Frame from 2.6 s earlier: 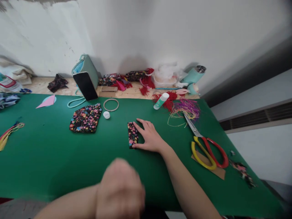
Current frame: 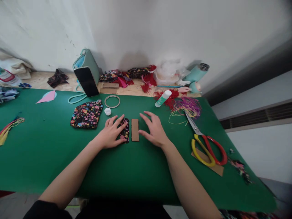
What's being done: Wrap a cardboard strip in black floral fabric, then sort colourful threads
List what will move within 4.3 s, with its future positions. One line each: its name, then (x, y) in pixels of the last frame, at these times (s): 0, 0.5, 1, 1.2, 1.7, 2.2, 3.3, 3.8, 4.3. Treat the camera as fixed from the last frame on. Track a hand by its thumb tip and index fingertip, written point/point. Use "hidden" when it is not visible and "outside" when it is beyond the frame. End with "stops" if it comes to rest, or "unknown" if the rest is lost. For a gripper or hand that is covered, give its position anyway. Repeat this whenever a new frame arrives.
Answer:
black floral fabric strip: (125, 130) (126, 132) (126, 134) (126, 134) (126, 132) (126, 134) (128, 153) stops
small cardboard strip: (135, 130) (135, 130) (135, 130) (135, 130) (135, 130) (136, 133) (138, 152) stops
right hand: (138, 131)/(139, 114) (153, 108)/(157, 101) (150, 107)/(154, 98) (151, 107)/(154, 98) (161, 119)/(173, 100) (133, 142)/(132, 121) (136, 162)/(138, 139) stops

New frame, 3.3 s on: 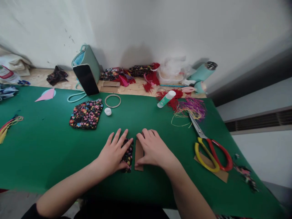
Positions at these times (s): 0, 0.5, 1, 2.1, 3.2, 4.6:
green and white glue stick: (166, 99) (166, 99) (166, 99) (166, 99) (142, 131) (107, 111)
white glue stick cap: (108, 111) (108, 111) (108, 111) (109, 113) (125, 128) (104, 104)
left hand: (128, 167)/(133, 139) (133, 168)/(133, 139) (133, 168)/(133, 138) (110, 115)/(112, 108) (127, 133)/(130, 125) (113, 116)/(109, 111)
right hand: (136, 164)/(138, 141) (137, 166)/(136, 140) (137, 165)/(137, 141) (151, 110)/(157, 100) (141, 136)/(140, 129) (148, 121)/(151, 112)

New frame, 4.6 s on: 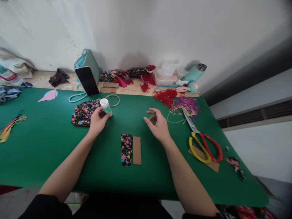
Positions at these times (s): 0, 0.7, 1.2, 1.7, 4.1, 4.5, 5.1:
red and yellow scissors: (198, 135) (198, 134) (201, 140) hidden (210, 155) stops
tangle of purple and yellow threads: (185, 106) (185, 106) (185, 106) (185, 106) (185, 106) (185, 106) (142, 121)
left hand: (112, 114)/(108, 110) (112, 114)/(97, 99) (112, 114)/(99, 98) (110, 114)/(89, 100) (128, 136)/(137, 130) (126, 134)/(134, 125) (127, 133)/(136, 123)
right hand: (144, 117)/(148, 110) (182, 120)/(186, 116) (190, 132)/(196, 133) unknown

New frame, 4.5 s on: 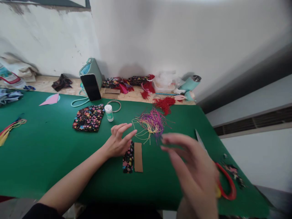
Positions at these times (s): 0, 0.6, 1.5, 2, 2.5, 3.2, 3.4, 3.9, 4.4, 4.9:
tangle of purple and yellow threads: (151, 123) (142, 127) (143, 126) (144, 126) (146, 127) (150, 127) (152, 127) (151, 126) (152, 127) (147, 128)
bunch of pink threads: hidden hidden hidden (132, 126) (135, 127) (131, 127) (127, 127) (122, 128) (121, 128) (114, 126)
left hand: (128, 139)/(137, 131) (129, 139)/(138, 129) (133, 141)/(135, 129) (129, 139)/(129, 129) (132, 138)/(132, 129) (126, 138)/(126, 129) (122, 137)/(121, 129) (113, 130)/(115, 134) (115, 127)/(114, 129) (132, 134)/(135, 124)
right hand: (153, 135)/(155, 125) (146, 132)/(138, 130) (144, 131)/(137, 124) (145, 132)/(139, 123) (146, 132)/(140, 122) (149, 132)/(146, 120) (150, 132)/(148, 120) (151, 132)/(148, 120) (151, 132)/(147, 120) (147, 134)/(141, 123)

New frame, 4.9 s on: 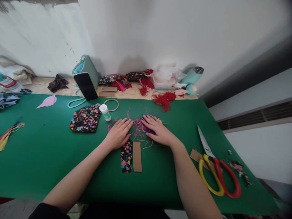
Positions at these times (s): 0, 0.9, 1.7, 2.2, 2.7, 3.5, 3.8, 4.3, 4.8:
bunch of pink threads: (112, 126) (111, 125) (111, 125) (122, 125) (118, 127) (109, 128) stops
left hand: (130, 133)/(133, 122) (131, 137)/(135, 125) (128, 137)/(131, 126) (123, 132)/(125, 128) (116, 126)/(116, 125) (139, 142)/(141, 125) (138, 138)/(138, 125) (136, 139)/(141, 125) (136, 136)/(138, 124)
right hand: (146, 132)/(140, 120) (147, 133)/(145, 115) (147, 133)/(144, 119) unknown

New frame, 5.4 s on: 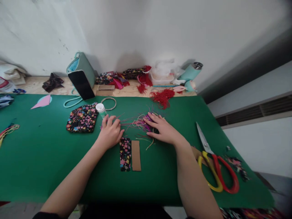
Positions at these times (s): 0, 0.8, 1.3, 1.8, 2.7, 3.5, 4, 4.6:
left hand: (123, 130)/(121, 127) (118, 128)/(117, 126) (116, 126)/(119, 126) (120, 127)/(121, 127) (127, 133)/(128, 126) (132, 139)/(133, 126) (132, 137)/(131, 124) (131, 136)/(130, 124)
right hand: (147, 132)/(143, 119) (149, 132)/(146, 118) (147, 125)/(145, 117) (146, 122)/(142, 120) (133, 122)/(130, 123) (134, 122)/(132, 122) (137, 124)/(134, 121) (138, 123)/(134, 120)

